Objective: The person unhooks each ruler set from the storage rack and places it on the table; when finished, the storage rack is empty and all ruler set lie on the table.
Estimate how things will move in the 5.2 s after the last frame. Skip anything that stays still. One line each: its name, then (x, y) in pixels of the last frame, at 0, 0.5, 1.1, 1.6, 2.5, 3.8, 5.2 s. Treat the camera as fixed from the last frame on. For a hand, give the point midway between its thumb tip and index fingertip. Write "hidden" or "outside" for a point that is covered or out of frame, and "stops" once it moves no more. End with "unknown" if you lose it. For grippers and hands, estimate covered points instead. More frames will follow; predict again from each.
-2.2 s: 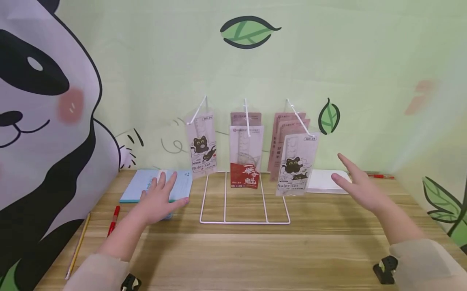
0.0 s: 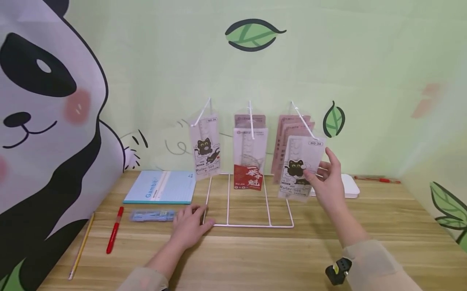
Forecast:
white ruler set with black cats: (301, 168) (304, 173) (309, 178) (315, 183) (328, 185) (353, 198) (334, 216)
right hand: (307, 158) (311, 160) (316, 162) (321, 165) (334, 167) (357, 177) (327, 192)

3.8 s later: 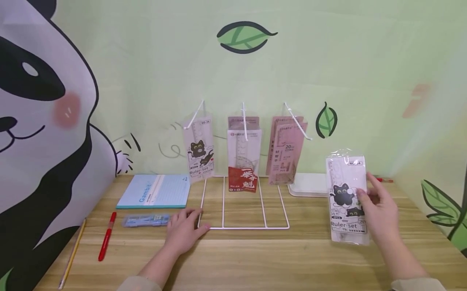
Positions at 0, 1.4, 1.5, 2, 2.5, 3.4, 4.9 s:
white ruler set with black cats: (347, 199) (330, 217) (329, 219) (325, 230) (321, 236) (315, 240) (313, 240)
right hand: (351, 177) (322, 193) (321, 195) (314, 202) (309, 207) (305, 215) (295, 163)

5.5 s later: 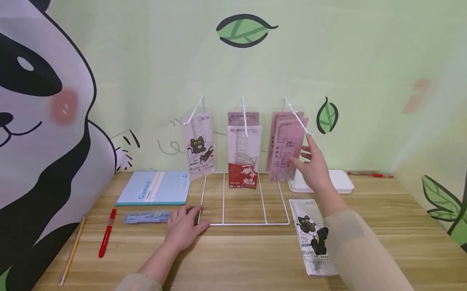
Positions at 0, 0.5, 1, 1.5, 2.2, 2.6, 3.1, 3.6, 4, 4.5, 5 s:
pink ruler set: (287, 150) (287, 151) (288, 159) (292, 163) (299, 169) (301, 172) (304, 176) (308, 180) (312, 183) (318, 185) (323, 185)
right hand: (291, 145) (293, 143) (296, 144) (300, 145) (308, 150) (309, 153) (312, 156) (315, 157) (319, 160) (324, 162) (327, 162)

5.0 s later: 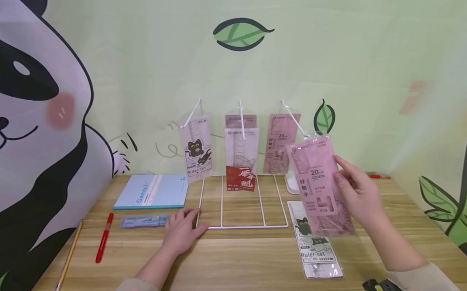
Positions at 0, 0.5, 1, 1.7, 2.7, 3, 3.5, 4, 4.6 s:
pink ruler set: hidden hidden hidden (353, 196) (353, 218) (352, 224) (353, 234) (350, 239) (345, 239)
right hand: (324, 163) (327, 165) (338, 167) (362, 166) (352, 182) (348, 187) (342, 199) (338, 211) (335, 217)

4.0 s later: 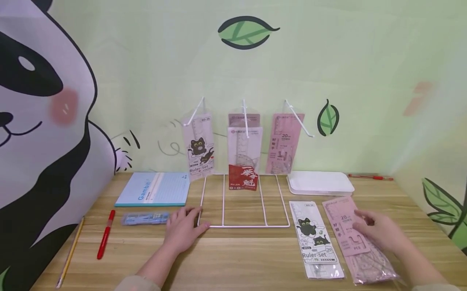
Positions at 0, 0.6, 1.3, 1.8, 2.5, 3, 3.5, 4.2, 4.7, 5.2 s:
pink ruler set: (285, 143) (285, 143) (285, 143) (285, 143) (285, 143) (285, 143) (285, 143) (285, 145) (287, 152) (290, 157)
right hand: (340, 212) (337, 217) (336, 216) (332, 197) (307, 166) (297, 144) (292, 137) (292, 136) (293, 138) (295, 139)

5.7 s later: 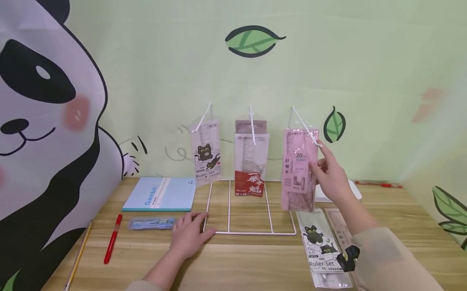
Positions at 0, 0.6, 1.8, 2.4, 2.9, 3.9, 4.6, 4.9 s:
pink ruler set: (300, 170) (306, 178) (316, 191) (324, 193) (330, 195) (347, 202) (375, 198) (386, 207)
right hand: (305, 150) (311, 156) (320, 166) (329, 169) (333, 171) (348, 175) (372, 171) (378, 174)

